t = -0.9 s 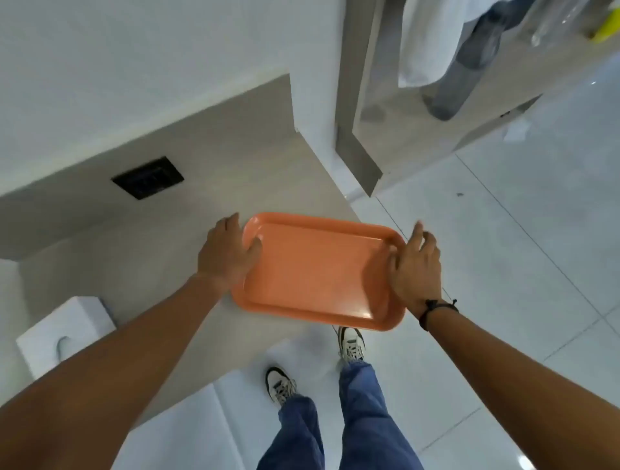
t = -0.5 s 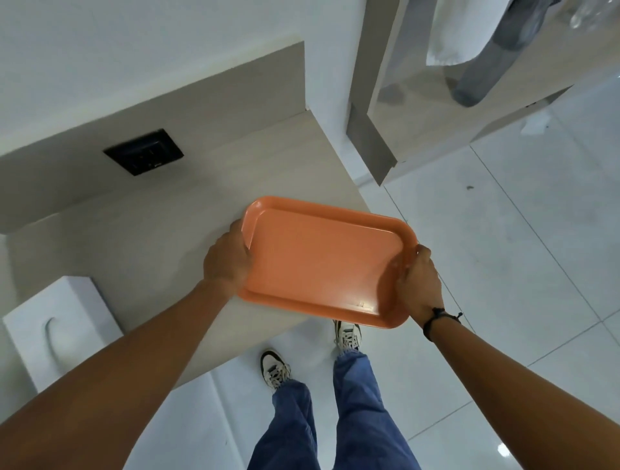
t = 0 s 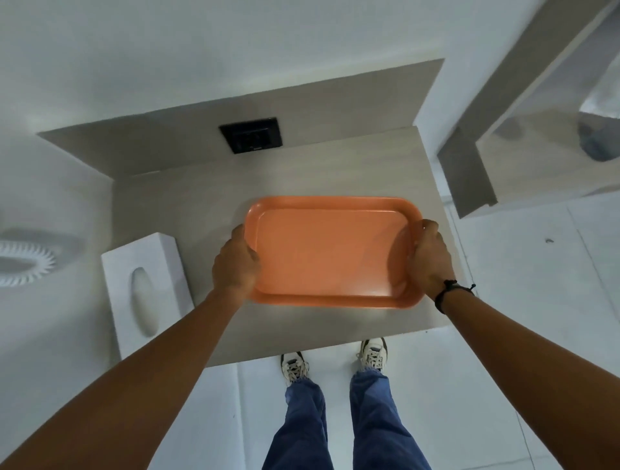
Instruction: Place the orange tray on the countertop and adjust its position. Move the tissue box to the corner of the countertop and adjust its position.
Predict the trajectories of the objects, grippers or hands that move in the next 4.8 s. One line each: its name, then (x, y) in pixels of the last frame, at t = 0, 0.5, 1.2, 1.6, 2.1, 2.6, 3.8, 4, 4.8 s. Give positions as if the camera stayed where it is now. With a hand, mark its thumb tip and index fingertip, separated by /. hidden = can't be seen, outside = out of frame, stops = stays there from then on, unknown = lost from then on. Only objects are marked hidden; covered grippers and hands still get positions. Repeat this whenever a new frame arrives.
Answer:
orange plastic tray: (334, 252) (311, 243) (304, 233) (291, 205) (288, 193) stops
white tissue box: (145, 296) (145, 296) (145, 296) (145, 296) (145, 296) (145, 296) (124, 273) (123, 250) (124, 226)
left hand: (246, 250)/(242, 227) (228, 255)/(215, 236) (275, 316)/(237, 288) (266, 283)/(225, 259) (266, 271)/(222, 244) (262, 266)/(215, 240) (175, 282)/(107, 278) (170, 262)/(104, 253) (170, 284)/(128, 286)
right hand: (416, 241)/(420, 233) (385, 224)/(398, 204) (373, 299)/(389, 266) (357, 266)/(372, 233) (353, 253)/(368, 221) (339, 257)/(356, 219) (216, 308)/(212, 265) (215, 307)/(212, 265) (178, 256)/(169, 227)

